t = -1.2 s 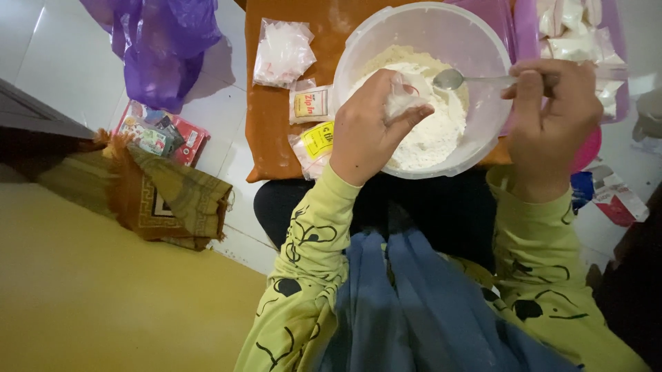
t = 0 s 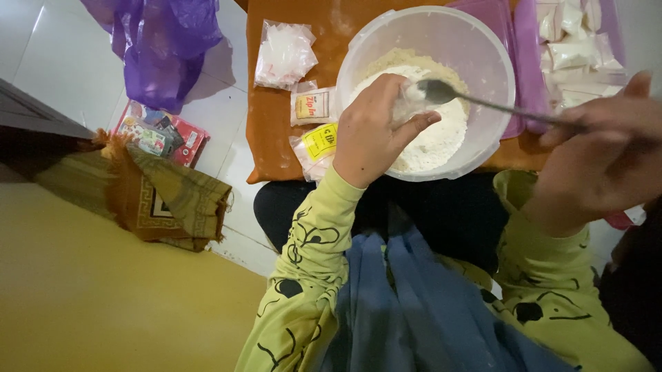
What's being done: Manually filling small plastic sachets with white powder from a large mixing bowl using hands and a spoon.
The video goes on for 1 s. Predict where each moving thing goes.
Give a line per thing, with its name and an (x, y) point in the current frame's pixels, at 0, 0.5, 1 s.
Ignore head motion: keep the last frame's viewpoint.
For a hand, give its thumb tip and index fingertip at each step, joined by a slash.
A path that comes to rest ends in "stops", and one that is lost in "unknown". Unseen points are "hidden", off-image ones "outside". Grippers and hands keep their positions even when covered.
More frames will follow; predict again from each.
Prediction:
metal spoon: (499, 106) (472, 130) (501, 106)
left hand: (439, 116)/(408, 89) (439, 116)/(411, 85) (422, 106)/(407, 86)
right hand: (619, 126)/(590, 114) (537, 161)/(533, 170) (565, 92)/(554, 92)

